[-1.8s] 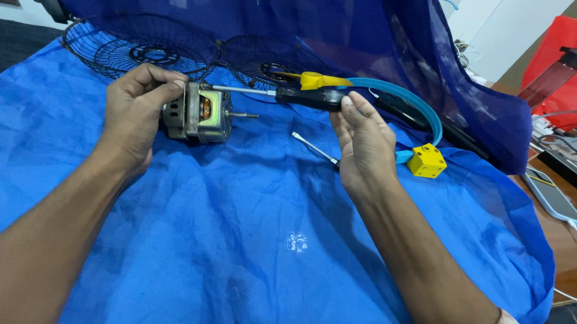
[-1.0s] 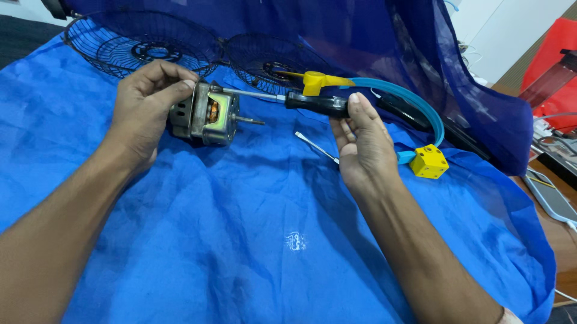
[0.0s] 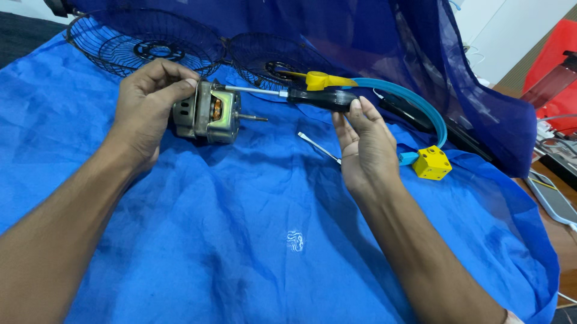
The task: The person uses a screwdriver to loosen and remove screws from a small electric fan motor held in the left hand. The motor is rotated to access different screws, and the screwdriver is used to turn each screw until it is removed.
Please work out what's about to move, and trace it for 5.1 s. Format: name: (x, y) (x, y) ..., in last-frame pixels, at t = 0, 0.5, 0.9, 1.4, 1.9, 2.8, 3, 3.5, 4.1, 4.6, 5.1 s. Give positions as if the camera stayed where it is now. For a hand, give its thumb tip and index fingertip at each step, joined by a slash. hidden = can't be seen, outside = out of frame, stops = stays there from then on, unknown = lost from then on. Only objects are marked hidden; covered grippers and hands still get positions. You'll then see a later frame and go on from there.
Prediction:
right hand: (357, 100)/(354, 94) (356, 104)/(356, 96) (357, 96)/(355, 95) (360, 99)/(357, 91) (355, 102)/(357, 93) (362, 97)/(361, 98) (357, 102)/(362, 96) (354, 111)/(351, 104) (359, 101)/(352, 107) (360, 96)/(357, 95) (358, 104)/(355, 101)

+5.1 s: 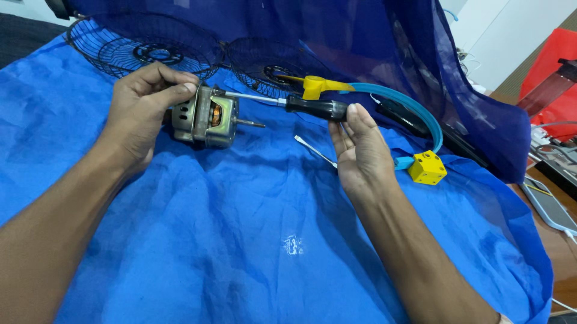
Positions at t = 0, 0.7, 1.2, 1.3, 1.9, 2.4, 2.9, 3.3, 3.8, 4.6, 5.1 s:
right hand: (352, 108)/(350, 105) (357, 103)/(347, 112) (357, 104)/(348, 110) (355, 101)/(349, 99) (356, 101)/(350, 107) (359, 107)/(351, 117) (358, 105)/(353, 108) (357, 110)/(354, 115) (356, 104)/(354, 103) (356, 112)/(354, 114) (355, 105)/(352, 109)

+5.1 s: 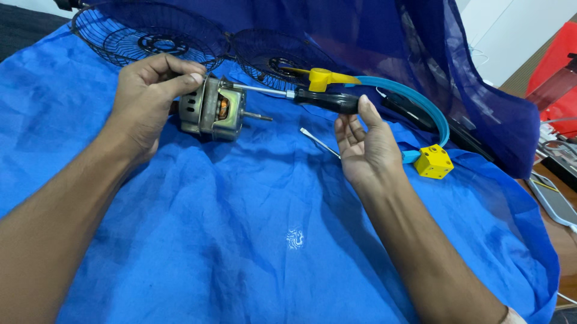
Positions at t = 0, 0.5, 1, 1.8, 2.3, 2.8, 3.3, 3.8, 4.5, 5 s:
black-handled screwdriver: (305, 96) (303, 123) (307, 108) (303, 115) (308, 113) stops
left hand: (198, 79)/(199, 75) (201, 80)/(202, 74) (200, 83)/(202, 79) (199, 79)/(200, 75) (204, 81)/(205, 77) (205, 83)/(207, 82) (205, 81)/(206, 76) (205, 80)/(206, 76) (206, 81)/(209, 76) (208, 82)/(211, 79)
right hand: (363, 96)/(359, 100) (348, 103)/(337, 110) (343, 95)/(340, 104) (342, 107)/(326, 134) (348, 96)/(331, 130) (339, 122)/(328, 123) (334, 120)/(328, 107) (334, 128)/(326, 114) (334, 102)/(323, 122) (340, 98)/(328, 123)

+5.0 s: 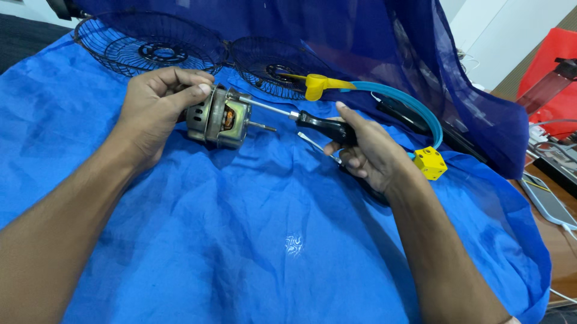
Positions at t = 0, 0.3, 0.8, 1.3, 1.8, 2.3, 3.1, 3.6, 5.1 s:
right hand: (335, 102)/(324, 127) (338, 118)/(334, 100) (342, 113)/(334, 104) (342, 115)/(333, 111) (339, 115)/(331, 111) (345, 112)/(329, 112) (341, 117)/(336, 118) (339, 127)/(331, 111) (336, 109)/(330, 101)

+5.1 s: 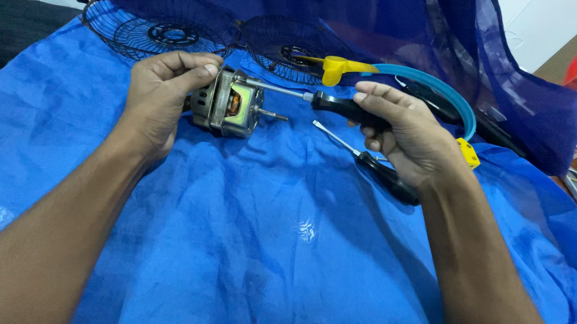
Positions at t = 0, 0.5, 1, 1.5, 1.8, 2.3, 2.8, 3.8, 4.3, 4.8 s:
small metal fan motor: (225, 103) (225, 103) (227, 104) (232, 104) (233, 104) (234, 106) stops
left hand: (213, 68)/(216, 67) (210, 69)/(215, 67) (214, 69)/(219, 67) (220, 72)/(223, 69) (221, 71)/(225, 67) (223, 75)/(227, 70) (223, 74)/(226, 68) (226, 74)/(229, 66) stops
right hand: (360, 96)/(354, 87) (366, 96)/(352, 95) (370, 98)/(353, 102) (367, 91)/(346, 102) (358, 110)/(354, 96) (367, 104)/(366, 90) (374, 104)/(365, 96) (373, 101)/(362, 99) (368, 103)/(360, 97) (378, 90)/(368, 111)

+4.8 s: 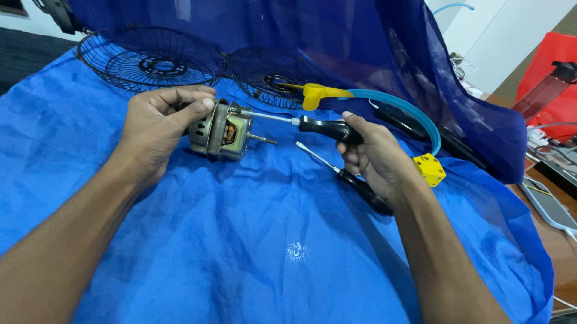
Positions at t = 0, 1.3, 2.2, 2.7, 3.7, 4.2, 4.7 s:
right hand: (347, 113)/(340, 132) (342, 122)/(334, 127) (349, 133)/(349, 115) (345, 128)/(337, 117) (346, 124)/(341, 120) (343, 117)/(332, 123) (336, 123)/(327, 137)

